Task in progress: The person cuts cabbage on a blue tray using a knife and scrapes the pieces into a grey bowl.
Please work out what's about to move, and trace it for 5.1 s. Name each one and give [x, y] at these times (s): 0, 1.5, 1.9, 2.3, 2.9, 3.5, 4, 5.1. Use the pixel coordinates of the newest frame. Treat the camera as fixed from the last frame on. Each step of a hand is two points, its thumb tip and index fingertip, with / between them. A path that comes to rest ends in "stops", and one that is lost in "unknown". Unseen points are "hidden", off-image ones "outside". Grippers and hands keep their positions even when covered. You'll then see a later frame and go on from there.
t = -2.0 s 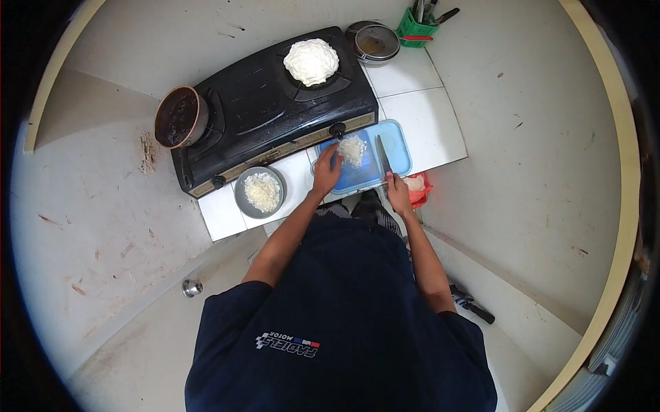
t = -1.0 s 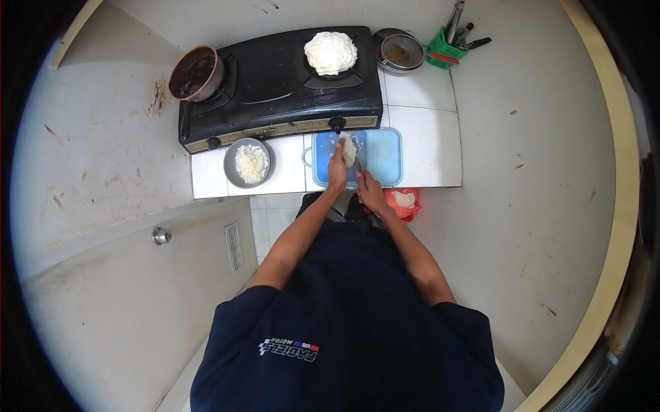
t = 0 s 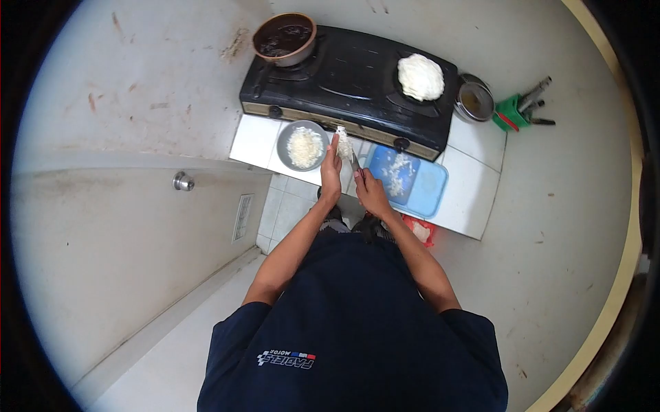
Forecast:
kitchen knife with red handle: [354, 162] [344, 171] [412, 185] [423, 186] [422, 182] [412, 181] [409, 175] [416, 186]
left hand: [326, 146]/[336, 136] [312, 143]/[311, 125] [375, 158]/[383, 161] [370, 144]/[385, 152] [359, 144]/[376, 151] [358, 139]/[374, 146] [361, 138]/[376, 147] [374, 140]/[389, 146]
right hand: [355, 174]/[359, 181] [351, 180]/[349, 193] [411, 199]/[410, 205] [425, 195]/[428, 197] [423, 189]/[428, 188] [415, 186]/[418, 184] [413, 182]/[417, 180] [418, 199]/[419, 205]

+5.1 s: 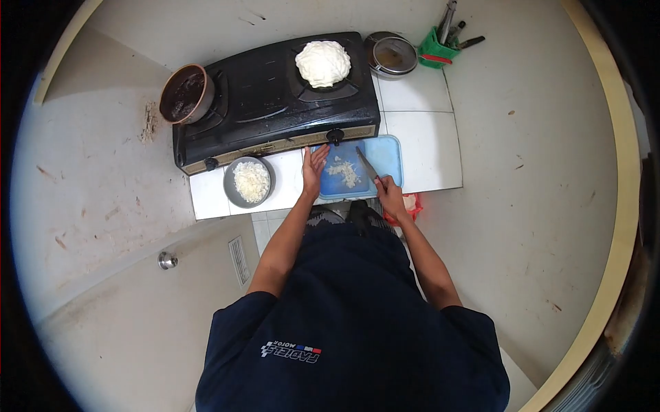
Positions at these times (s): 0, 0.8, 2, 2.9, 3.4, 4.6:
kitchen knife with red handle: [369, 168] [345, 185] [255, 187] [244, 186] stops
left hand: [305, 147]/[325, 143] [319, 162]/[334, 156] [213, 193]/[230, 174] [192, 200]/[210, 178] [206, 189]/[218, 173] [227, 191]/[238, 177]
right hand: [376, 180]/[381, 184] [344, 195]/[348, 199] [260, 194]/[270, 189] [255, 197]/[264, 193] [255, 188]/[262, 196] [259, 194]/[272, 194]

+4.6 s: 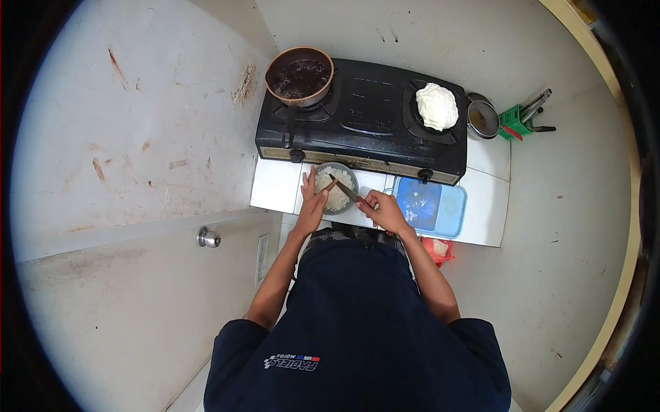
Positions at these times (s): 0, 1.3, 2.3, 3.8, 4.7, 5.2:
kitchen knife with red handle: [348, 192] [438, 215] [441, 205] [435, 218] [416, 220] [413, 220]
left hand: [327, 192]/[336, 181] [387, 189]/[393, 190] [398, 198]/[400, 195] [399, 196]/[407, 194] [406, 206]/[410, 199] [403, 208]/[410, 202]
right hand: [358, 206]/[368, 210] [445, 226]/[448, 225] [448, 216]/[451, 215] [440, 232]/[441, 234] [413, 238]/[415, 239] [412, 237]/[412, 236]

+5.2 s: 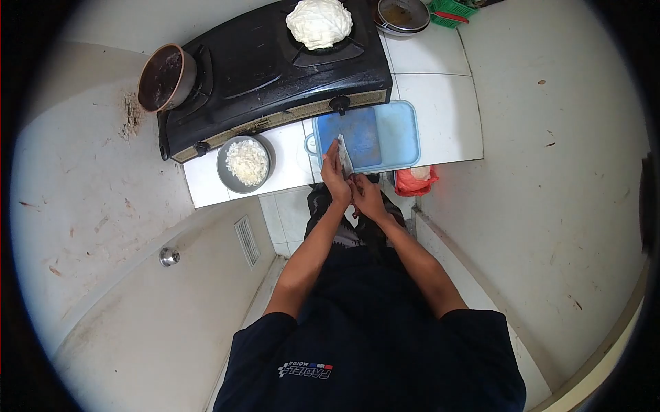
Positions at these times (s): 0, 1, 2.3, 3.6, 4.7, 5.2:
kitchen knife with red handle: [346, 162] [248, 171] [266, 137] [458, 110] [461, 91] [427, 127]
grey bowl: [245, 163] [245, 163] [246, 163] [409, 102] [429, 79] [427, 73]
left hand: [321, 155]/[334, 142] [208, 184]/[222, 162] [218, 173]/[220, 165] [386, 89]/[381, 76] [423, 50]/[409, 52] [363, 112]/[362, 110]
right hand: [351, 182]/[352, 180] [257, 183]/[266, 177] [265, 162]/[278, 163] [435, 126]/[435, 136] [447, 96]/[445, 105] [424, 135]/[428, 136]

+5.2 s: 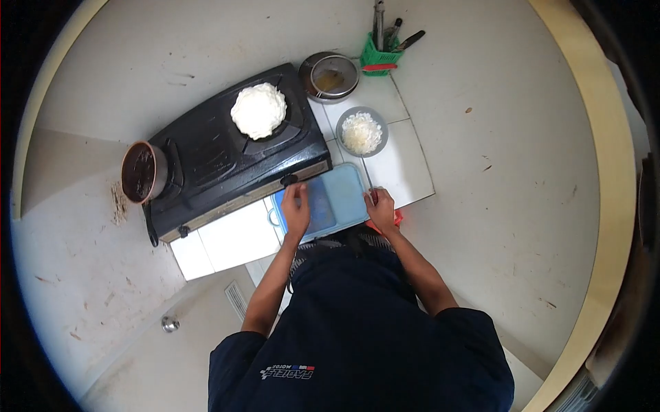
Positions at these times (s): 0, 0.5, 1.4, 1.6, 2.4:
kitchen knife with red handle: [369, 183] [375, 187] [357, 186] [358, 183] [325, 205]
blue plastic tray: [324, 202] [325, 204] [338, 197] stops
left hand: [306, 188]/[306, 185] [286, 218]/[277, 210] [300, 219]/[302, 212] [306, 216]/[307, 210] [302, 213]/[302, 199]
right hand: [367, 192]/[372, 191] [371, 202]/[375, 201] [358, 205]/[368, 194] [356, 198]/[368, 186] [341, 218]/[342, 202]

